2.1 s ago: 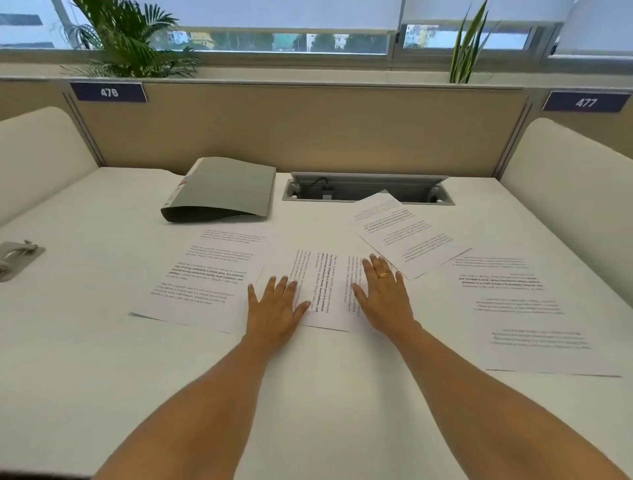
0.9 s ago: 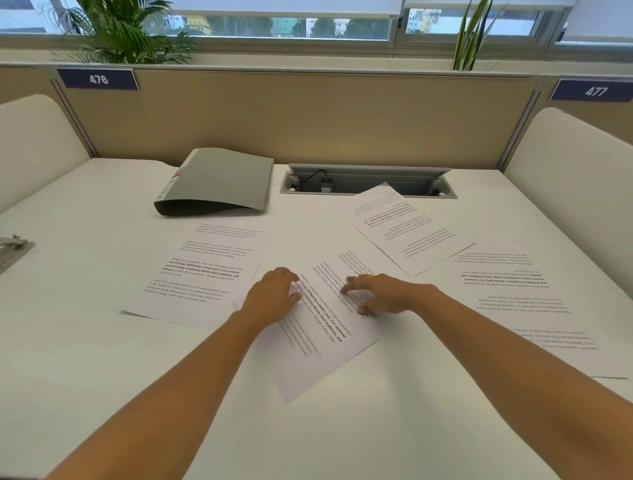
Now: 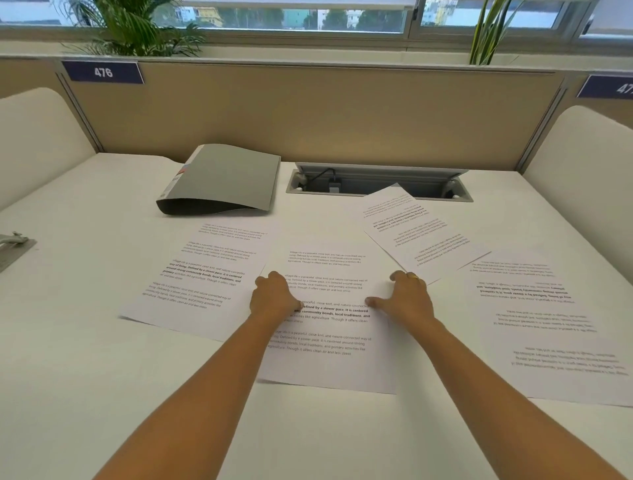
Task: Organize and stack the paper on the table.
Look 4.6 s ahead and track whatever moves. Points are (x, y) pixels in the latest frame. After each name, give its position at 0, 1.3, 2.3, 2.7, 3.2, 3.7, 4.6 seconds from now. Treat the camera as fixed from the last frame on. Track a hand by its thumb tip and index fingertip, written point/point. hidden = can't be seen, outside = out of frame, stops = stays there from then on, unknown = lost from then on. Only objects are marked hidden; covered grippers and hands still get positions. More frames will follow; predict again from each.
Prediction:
printed white paper sheet: (326, 307) (338, 208) (338, 254) (337, 259) (338, 263) (339, 264) (342, 267)
printed white paper sheet: (204, 269) (204, 269) (211, 271) (212, 274) (213, 274) stops
left hand: (304, 304)/(276, 284) (298, 224)/(291, 215) (189, 264)/(167, 257) (189, 271)/(156, 271) (189, 281)/(157, 272) (191, 288)/(157, 283) (183, 288)/(160, 283)
right hand: (367, 296)/(391, 273) (381, 228)/(387, 223) (377, 255)/(376, 252) (375, 260)/(375, 255) (376, 264)/(378, 256) (377, 264)/(380, 257) (381, 266)/(384, 257)

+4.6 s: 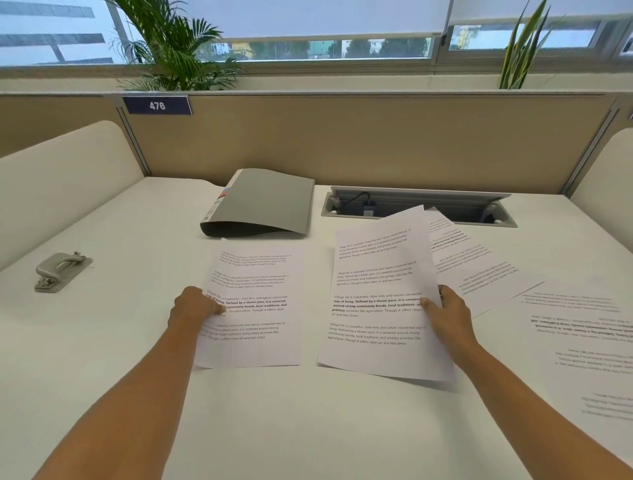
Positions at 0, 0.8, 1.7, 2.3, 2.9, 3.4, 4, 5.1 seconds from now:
printed white paper sheet: (384, 295) (406, 289) hidden hidden hidden hidden hidden hidden
printed white paper sheet: (251, 302) (320, 265) (395, 272) (398, 245) (388, 260) (380, 261) (331, 282) (313, 282)
printed white paper sheet: (471, 262) (471, 262) (471, 262) (471, 262) (471, 262) (471, 262) (471, 262) (424, 273)
left hand: (225, 310)/(203, 304) (275, 276)/(281, 275) (330, 274)/(339, 263) (340, 261)/(343, 252) (348, 287)/(346, 272) (343, 286)/(339, 280) (311, 303)/(307, 297) (295, 300)/(291, 292)
right hand: (426, 296)/(427, 286) (436, 288)/(420, 284) (422, 275)/(422, 267) (424, 260)/(423, 252) (411, 287)/(409, 276) (407, 297)/(406, 285) (437, 310)/(448, 291) (433, 307)/(458, 303)

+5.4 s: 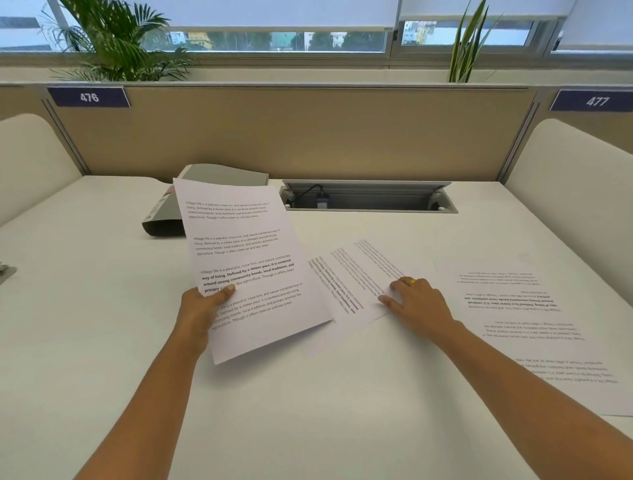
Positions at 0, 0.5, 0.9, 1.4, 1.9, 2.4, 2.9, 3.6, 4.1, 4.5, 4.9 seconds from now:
printed white paper sheet: (247, 267) (246, 275) (247, 286) (243, 288) (246, 290) (255, 284) (246, 272) hidden hidden hidden hidden
printed white paper sheet: (356, 283) (362, 319) (366, 323) (375, 328) (380, 321) (389, 254) (325, 260) (331, 259) (341, 235) stops
left hand: (236, 287)/(233, 279) (234, 297)/(230, 289) (234, 305)/(231, 299) (230, 307)/(226, 301) (229, 311)/(226, 297) (230, 298)/(230, 287) (242, 273)/(259, 278) (281, 273)/(290, 261) (303, 256)/(300, 241) (309, 260)/(303, 242) (305, 257)/(296, 242)
right hand: (380, 294)/(397, 293) (408, 286)/(394, 277) (381, 303)/(406, 287) (383, 311)/(420, 295) (389, 314)/(414, 300) (411, 219)/(409, 215) (368, 252)/(368, 257) (363, 265)/(366, 250) (359, 259)/(358, 243) (353, 263)/(358, 246) (351, 268)/(355, 251)

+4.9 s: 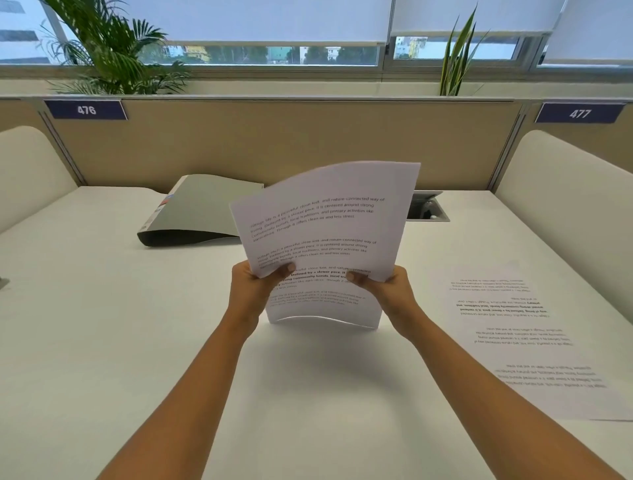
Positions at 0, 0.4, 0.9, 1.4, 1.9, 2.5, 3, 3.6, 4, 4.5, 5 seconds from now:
printed white paper sheet: (324, 247) (324, 250) (321, 245) (319, 248) (322, 279) (323, 290) (299, 290) (302, 294) (301, 295) (301, 297) (307, 295)
printed white paper sheet: (514, 331) (514, 331) (514, 331) (514, 331) (514, 331) (501, 320) (429, 304) (422, 304) (424, 305) (427, 302) (435, 286)
left hand: (298, 266)/(289, 251) (297, 274)/(295, 262) (294, 277)/(292, 266) (295, 283)/(294, 275) (303, 294)/(295, 279) (301, 304)/(299, 291) (280, 303)/(278, 292) (280, 307)/(278, 297) (279, 306)/(277, 297) (277, 305)/(277, 297) (275, 295)/(279, 293)
right hand: (343, 277)/(347, 259) (345, 285)/(348, 269) (343, 289)/(345, 272) (344, 289)/(347, 275) (393, 291)/(394, 285) (412, 319)/(439, 300) (413, 319)/(438, 322) (465, 320)/(440, 308) (447, 319)/(486, 314) (449, 324)/(483, 313) (490, 283)/(486, 285)

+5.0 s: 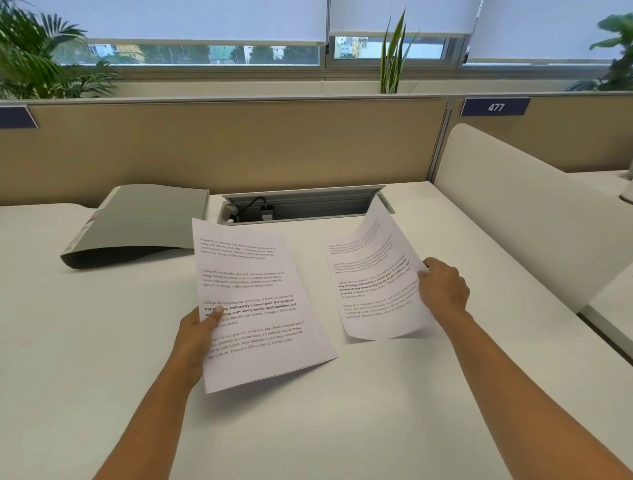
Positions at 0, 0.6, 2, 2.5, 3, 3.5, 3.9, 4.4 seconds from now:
printed white paper sheet: (379, 277) (320, 221) (282, 238) (281, 243) (281, 241) (286, 245) (268, 238) (251, 224)
left hand: (222, 306)/(228, 302) (224, 294)/(235, 293) (255, 266)/(256, 257) (259, 267)/(258, 256) (259, 262)/(254, 249) (263, 271)/(259, 262) (255, 275)/(250, 270) (264, 262)/(256, 253)
right hand: (430, 268)/(427, 270) (379, 237)/(372, 237) (319, 278)/(320, 261) (314, 274)/(316, 259) (314, 267)/(316, 251) (314, 275)/(318, 261) (325, 290)/(324, 281) (317, 278)/(320, 266)

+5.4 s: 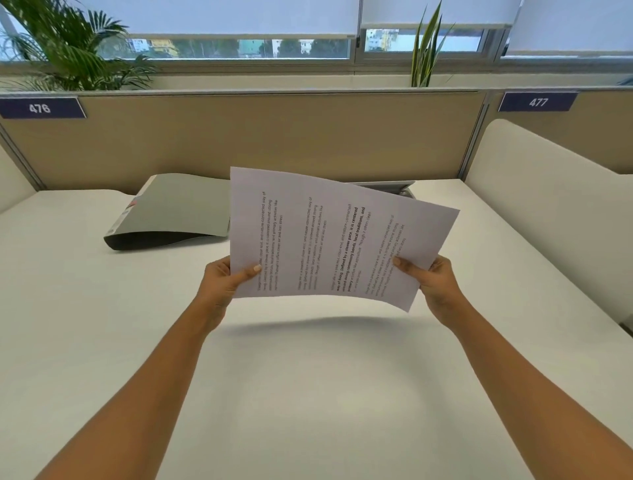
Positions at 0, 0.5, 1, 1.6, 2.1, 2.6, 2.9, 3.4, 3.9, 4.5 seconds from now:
printed white paper sheet: (331, 240) (332, 261) (330, 263) (327, 273) (315, 257) (311, 241) (331, 244) (335, 210) (323, 220) (322, 236)
left hand: (262, 267)/(263, 255) (266, 271)/(264, 260) (265, 270)/(263, 259) (267, 282)/(263, 267) (265, 272)/(260, 266) (280, 275)/(273, 265) (270, 275)/(264, 261) (276, 254)/(277, 238) (276, 256)/(279, 249) (283, 254)/(282, 242)
right hand: (391, 257)/(392, 247) (385, 272)/(388, 256) (384, 269)/(391, 254) (379, 287)/(383, 268) (397, 276)/(413, 264) (347, 277)/(343, 274) (367, 267)/(366, 258) (380, 228)/(377, 217) (365, 250)/(363, 239) (359, 252)/(362, 240)

